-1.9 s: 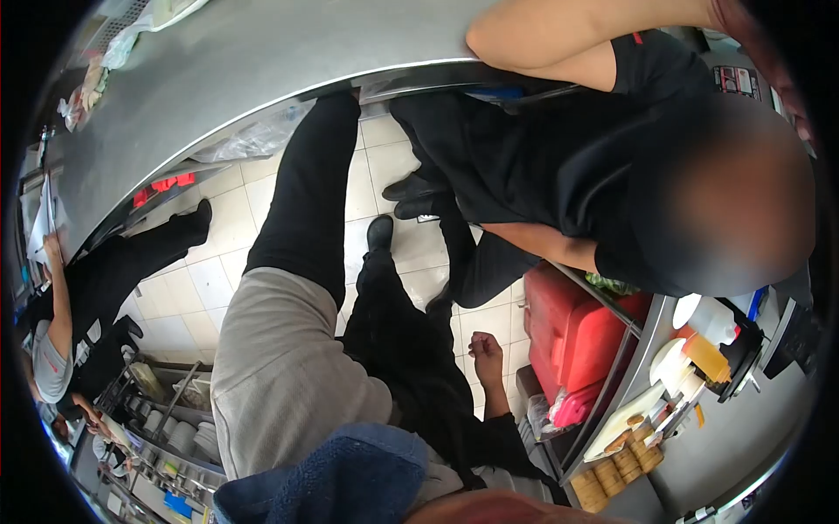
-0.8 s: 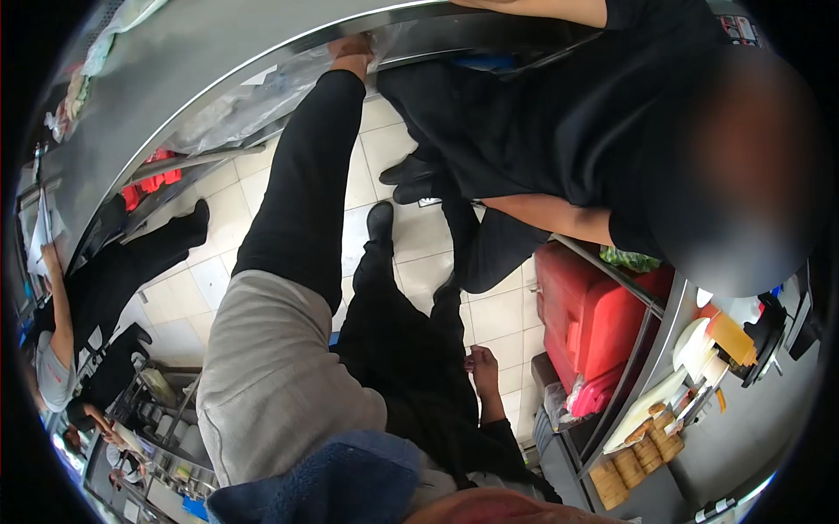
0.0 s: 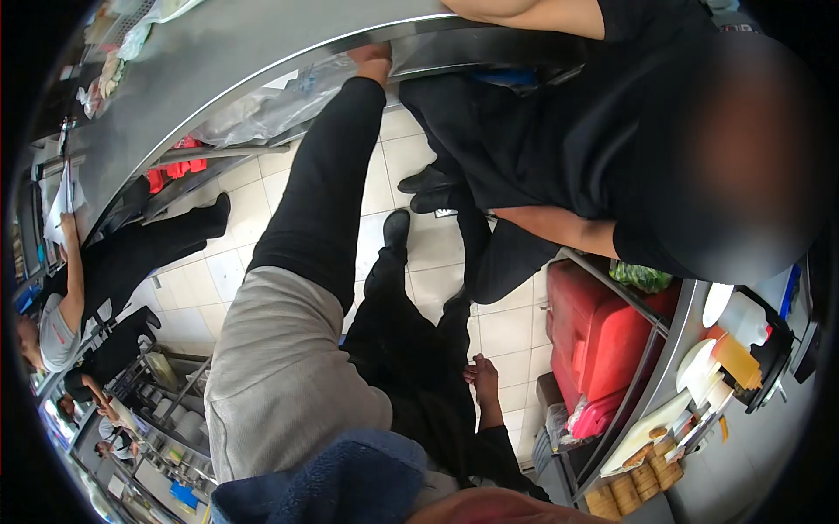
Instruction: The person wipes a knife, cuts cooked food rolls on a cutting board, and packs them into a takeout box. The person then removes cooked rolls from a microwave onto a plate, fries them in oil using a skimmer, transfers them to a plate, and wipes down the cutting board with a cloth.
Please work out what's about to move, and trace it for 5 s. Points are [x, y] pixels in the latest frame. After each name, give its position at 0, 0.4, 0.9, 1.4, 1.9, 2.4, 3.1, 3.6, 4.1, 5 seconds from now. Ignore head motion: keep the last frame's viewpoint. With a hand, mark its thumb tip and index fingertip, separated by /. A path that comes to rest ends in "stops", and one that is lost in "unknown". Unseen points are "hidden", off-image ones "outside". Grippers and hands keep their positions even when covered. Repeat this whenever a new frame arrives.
white takeout box: hidden hidden [354, 65] [361, 72] [340, 162] [381, 214] [610, 379] [594, 393] [582, 408] [720, 328]
left hand: [378, 29]/[367, 22] [355, 27]/[348, 19] [333, 16]/[329, 13] [349, 87]/[356, 80] [320, 212]/[329, 205] [314, 223]/[330, 213] [557, 413]/[560, 382] [541, 406]/[534, 390] [533, 421]/[525, 412] [707, 324]/[700, 314]
right hand: [480, 354]/[472, 359] [490, 354]/[480, 355] [495, 349]/[485, 349] [483, 342]/[479, 342] [505, 282]/[504, 271] [450, 239]/[459, 227] [586, 402]/[582, 381] [686, 355]/[681, 345] [721, 294]/[713, 285] [677, 389]/[674, 382]

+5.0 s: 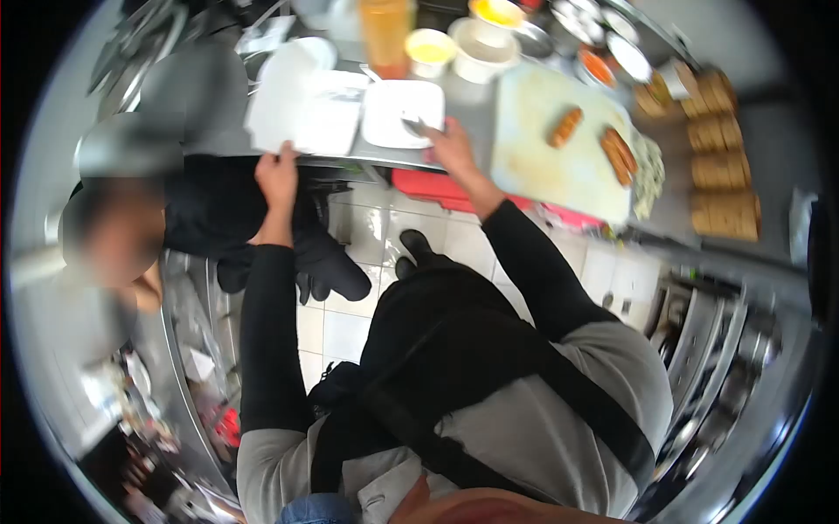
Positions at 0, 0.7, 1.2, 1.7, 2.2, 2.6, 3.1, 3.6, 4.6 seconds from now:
yellow-handled knife: outside outside outside outside outside outside [751, 112] [710, 204] [607, 159]
left hand: [288, 143]/[289, 148] [364, 264]/[342, 247] [393, 327]/[369, 326] [403, 313]/[372, 320] [529, 276]/[488, 229] unknown
right hand: [428, 128]/[437, 124] [508, 188]/[508, 182] [544, 48]/[552, 25] [655, 17]/[656, 2] outside outside [754, 147]/[746, 137] [698, 222]/[695, 216] [619, 174]/[612, 173]

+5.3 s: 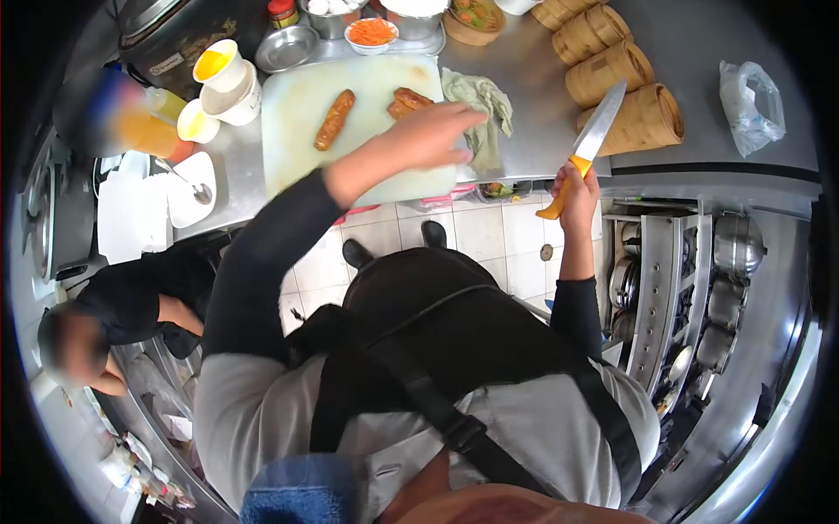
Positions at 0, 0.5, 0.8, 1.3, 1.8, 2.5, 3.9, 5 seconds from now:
yellow-handled knife: [585, 151] [632, 142] [507, 150] [247, 314] [243, 273] [258, 314] [231, 313] [270, 278]
pale green cloth: [482, 115] [541, 191] [440, 201] [261, 290] [230, 319] [222, 302] [233, 301] [312, 281]
left hand: [458, 152]/[478, 111] [540, 188]/[545, 179] [429, 201]/[421, 165] [237, 285]/[235, 273] [207, 336]/[207, 299] [192, 319]/[195, 308] [212, 298]/[213, 285] [293, 284]/[294, 268]
right hand: [569, 161]/[569, 163] [625, 168]/[624, 160] [510, 167]/[505, 134] [290, 304]/[277, 294] [283, 275]/[265, 247] [293, 309]/[276, 293] [278, 311]/[262, 300] [324, 285]/[314, 262]

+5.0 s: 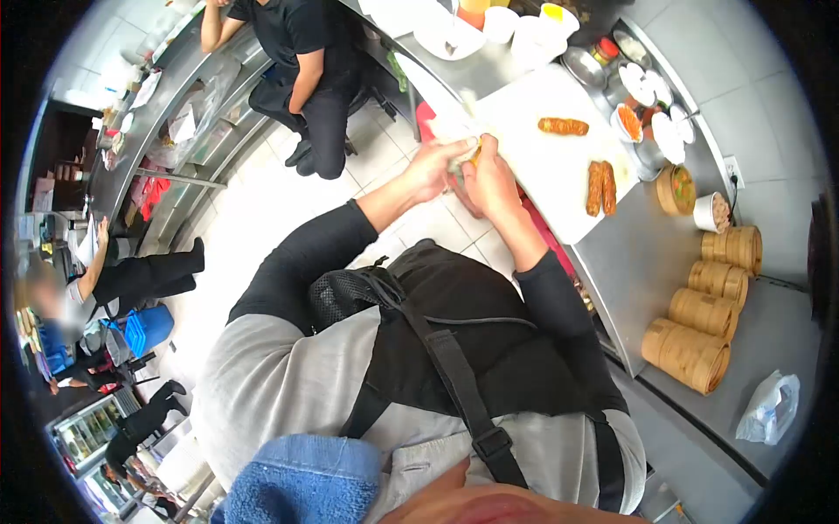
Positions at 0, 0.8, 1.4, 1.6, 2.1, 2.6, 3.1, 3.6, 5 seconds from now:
white takeout box: [393, 13] [393, 13] [393, 13] [393, 13] [393, 13] [393, 13] [393, 13] [393, 13] [349, 72]
yellow-handled knife: [452, 115] [512, 140] [475, 111] [475, 124] [611, 310] [651, 329] [655, 307] [655, 256] [429, 23]
pale green cloth: [461, 155] [424, 89] [456, 89] [432, 71] [539, 150] [653, 264] stops
fried roll: [562, 127] [562, 127] [562, 127] [562, 127] [562, 127] [562, 127] [562, 141] [562, 157] hidden
fried roll: [594, 189] [594, 189] [594, 189] [594, 189] [594, 189] [597, 195] [604, 150] stops
fried roll: [608, 189] [608, 189] [608, 189] [608, 189] [608, 189] [610, 194] [611, 142] stops
left hand: [461, 134]/[470, 132] [393, 70]/[423, 66] [458, 71]/[461, 72] [435, 57]/[441, 55] [581, 168]/[579, 161] [599, 193]/[629, 203] [606, 143]/[622, 128] [559, 154]/[577, 139] [335, 103]/[328, 105]
right hand: [468, 164]/[484, 148] [535, 151]/[505, 180] [468, 143]/[493, 145] [473, 159]/[498, 161] [594, 305]/[598, 307] [632, 337]/[626, 344] [640, 317]/[638, 321] [643, 275]/[641, 272] [438, 48]/[446, 40]

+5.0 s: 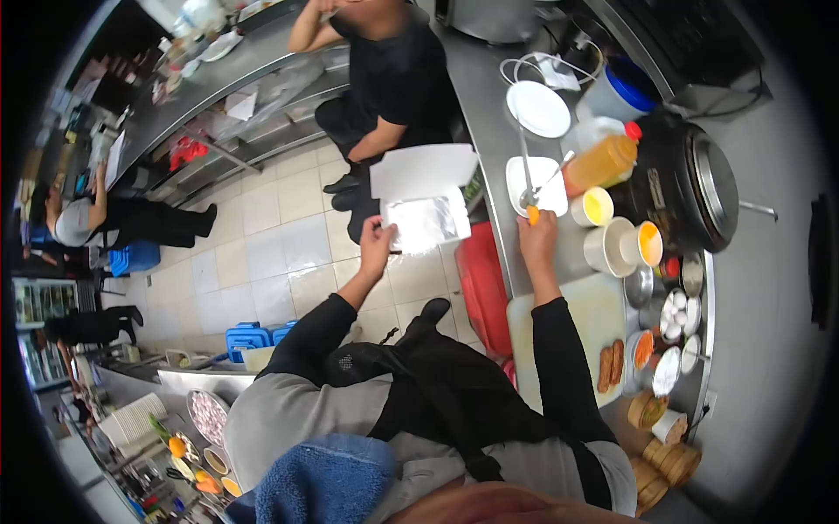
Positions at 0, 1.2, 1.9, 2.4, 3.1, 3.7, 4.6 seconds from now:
white takeout box: [422, 199] [574, 258] stops
yellow-handled knife: [528, 183] [582, 422] [578, 419] [574, 390] [575, 437] [572, 398] [570, 391]
left hand: [393, 226]/[386, 220] [570, 378]/[576, 375] [571, 387]/[575, 388] [570, 387]/[573, 387] [568, 396]/[588, 375] [554, 402]/[575, 381] [562, 377]/[569, 375]
right hand: [521, 219]/[534, 214] [576, 442]/[577, 438] [578, 429]/[577, 426] [568, 410]/[568, 408] [569, 450]/[565, 451] [568, 418]/[567, 417] [566, 411]/[565, 409]

